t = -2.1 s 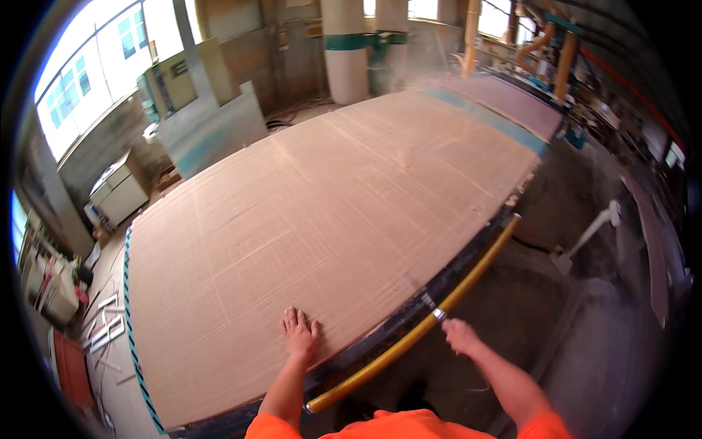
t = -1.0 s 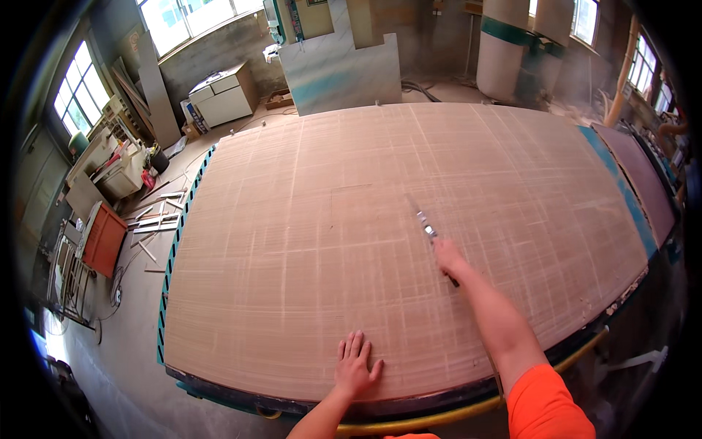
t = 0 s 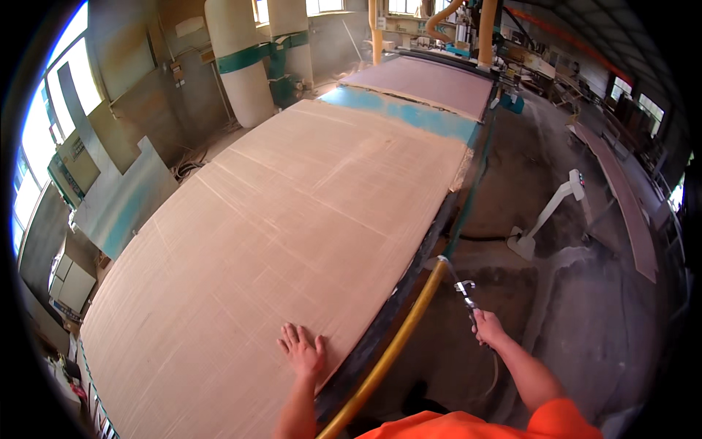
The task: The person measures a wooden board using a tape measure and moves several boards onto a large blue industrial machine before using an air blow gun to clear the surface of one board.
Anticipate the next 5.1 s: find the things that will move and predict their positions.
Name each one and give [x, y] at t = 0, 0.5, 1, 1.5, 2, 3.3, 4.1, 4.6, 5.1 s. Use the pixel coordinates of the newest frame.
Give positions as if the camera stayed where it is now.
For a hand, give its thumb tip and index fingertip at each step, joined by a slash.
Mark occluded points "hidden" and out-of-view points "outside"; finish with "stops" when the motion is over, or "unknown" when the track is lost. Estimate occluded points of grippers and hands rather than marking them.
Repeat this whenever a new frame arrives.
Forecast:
metal air blow gun with hose: [468, 300] [488, 226] [483, 183] [446, 158] [379, 128] [448, 190] [388, 124] [327, 112] [347, 114]
left hand: [319, 338]/[300, 328] [307, 352]/[291, 343] [356, 274]/[332, 273] [377, 210]/[357, 207] [378, 208]/[359, 208] [375, 205]/[357, 202] [349, 189]/[331, 188] stops
right hand: [480, 310]/[475, 322] [490, 228]/[490, 240] [485, 185]/[484, 197] [453, 158]/[454, 167] [380, 128]/[386, 137] [456, 194]/[461, 203] [393, 124]/[398, 133] [330, 115]/[333, 118] [350, 113]/[355, 117]

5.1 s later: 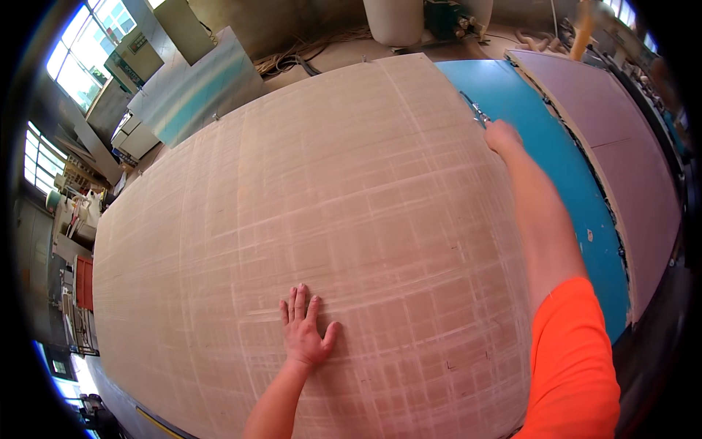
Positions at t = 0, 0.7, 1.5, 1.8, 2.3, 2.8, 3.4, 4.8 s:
metal air blow gun with hose: [483, 119] [603, 388] outside outside outside [304, 402] [198, 257] [235, 436]
left hand: [335, 324]/[316, 299] [331, 306]/[313, 282] [248, 361]/[234, 339] [191, 361]/[184, 353] [224, 385]/[213, 369] [154, 354]/[147, 343] [155, 360]/[148, 349] [159, 357]/[153, 343]
right hand: [489, 123]/[495, 132] [600, 394]/[590, 398] outside outside outside [295, 390]/[296, 396] [201, 262]/[210, 275] outside

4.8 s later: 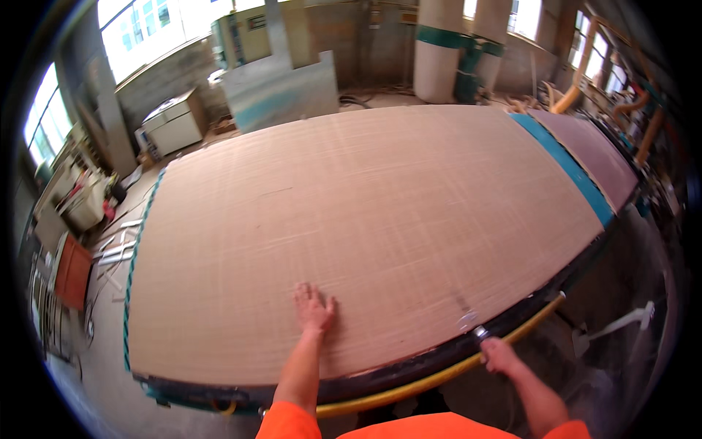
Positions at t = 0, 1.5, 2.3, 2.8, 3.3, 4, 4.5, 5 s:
metal air blow gun with hose: [479, 331] outside outside outside outside outside outside outside
left hand: [328, 299]/[309, 287] outside outside outside outside/[335, 428] [253, 414]/[290, 416] outside/[305, 438] outside
right hand: [488, 342]/[486, 350] [540, 413]/[555, 396] outside outside outside outside outside outside

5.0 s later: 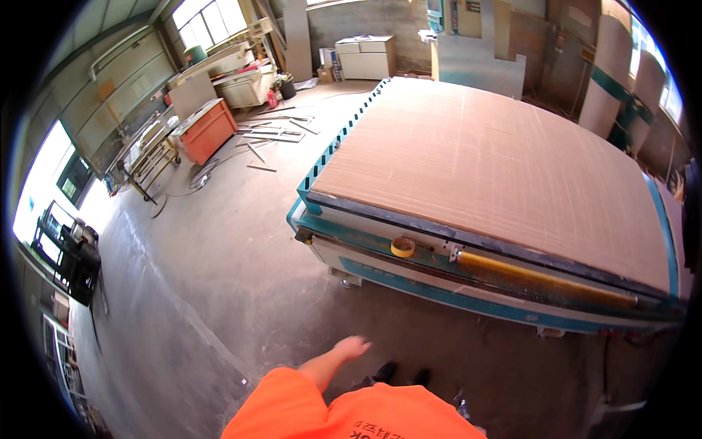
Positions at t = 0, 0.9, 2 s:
left hand: [369, 348]/[363, 347] [272, 374]/[274, 377] [234, 236]/[236, 239]
right hand: [470, 429]/[473, 423] [353, 329]/[358, 325] [263, 192]/[271, 200]

